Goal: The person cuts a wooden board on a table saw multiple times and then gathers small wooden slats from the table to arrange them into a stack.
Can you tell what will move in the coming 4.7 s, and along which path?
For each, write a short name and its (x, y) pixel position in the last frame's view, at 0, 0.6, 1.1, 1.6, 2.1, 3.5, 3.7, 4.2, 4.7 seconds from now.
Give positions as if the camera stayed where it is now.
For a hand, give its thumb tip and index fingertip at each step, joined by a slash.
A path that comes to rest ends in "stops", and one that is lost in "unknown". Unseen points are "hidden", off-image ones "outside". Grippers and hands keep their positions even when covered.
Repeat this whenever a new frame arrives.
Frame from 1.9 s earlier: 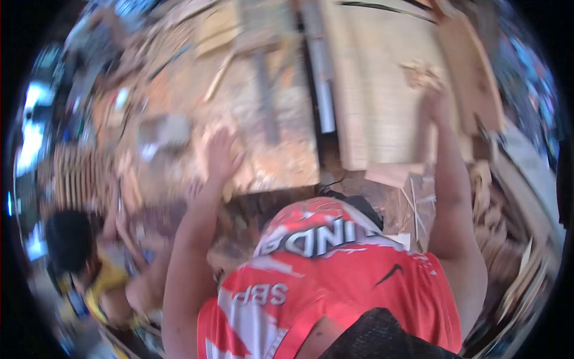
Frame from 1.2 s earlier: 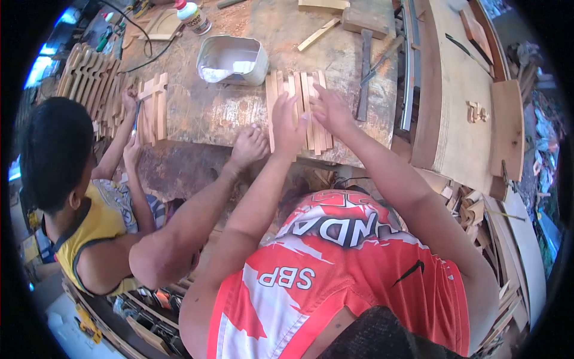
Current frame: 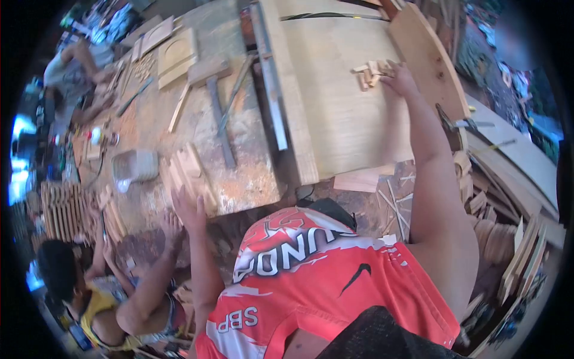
bunch of short wooden blocks: (374, 73) (362, 77) (362, 77) (362, 77) (371, 73) (366, 66) (369, 68) (177, 170) (177, 170)
left hand: (199, 195)/(182, 184) (188, 203)/(173, 193) (178, 205)/(165, 195) (75, 231)/(61, 188) (232, 177)/(226, 162) (204, 210)/(207, 205) (197, 207)/(200, 202) (179, 187)/(190, 177) (186, 184)/(170, 176)
right hand: (384, 74)/(387, 63) (329, 85)/(336, 58) (179, 168)/(172, 149) (174, 228)/(170, 230) (366, 76)/(374, 68) (367, 66)/(370, 61) (372, 66)/(374, 64) (197, 197)/(185, 180) (377, 65)/(376, 53)

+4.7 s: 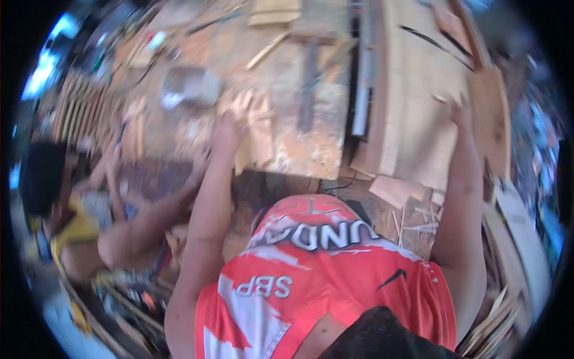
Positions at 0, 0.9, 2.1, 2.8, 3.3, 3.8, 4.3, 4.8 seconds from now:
bunch of short wooden blocks: (251, 106) (250, 119) (245, 111) (257, 115) (260, 120) (294, 98) (296, 96) (302, 94)
bunch of short wooden blocks: hidden (239, 119) (249, 135) (255, 136) (249, 127) (288, 140) (294, 134) (294, 134)
left hand: (246, 126)/(231, 111) (241, 133)/(234, 109) (250, 142)/(224, 118) (260, 141)/(245, 105) (255, 131)/(251, 112) (291, 145)/(289, 128) (267, 130)/(257, 115) (243, 128)/(221, 112)
right hand: (452, 102)/(455, 92) (270, 139)/(256, 117) (245, 106)/(240, 86) (257, 108)/(246, 101) (268, 131)/(257, 107) (290, 106)/(289, 86) (293, 100)/(292, 81) (281, 144)/(280, 122)

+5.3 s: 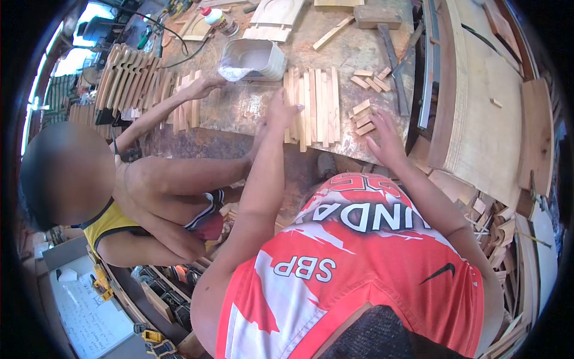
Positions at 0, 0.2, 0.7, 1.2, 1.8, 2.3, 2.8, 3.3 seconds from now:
left hand: (301, 104)/(283, 89) (300, 104)/(285, 90) (299, 102)/(282, 87) (336, 107)/(322, 90) (338, 108)/(324, 92) (340, 105)/(319, 87) (307, 109)/(298, 106) (297, 110)/(292, 106)

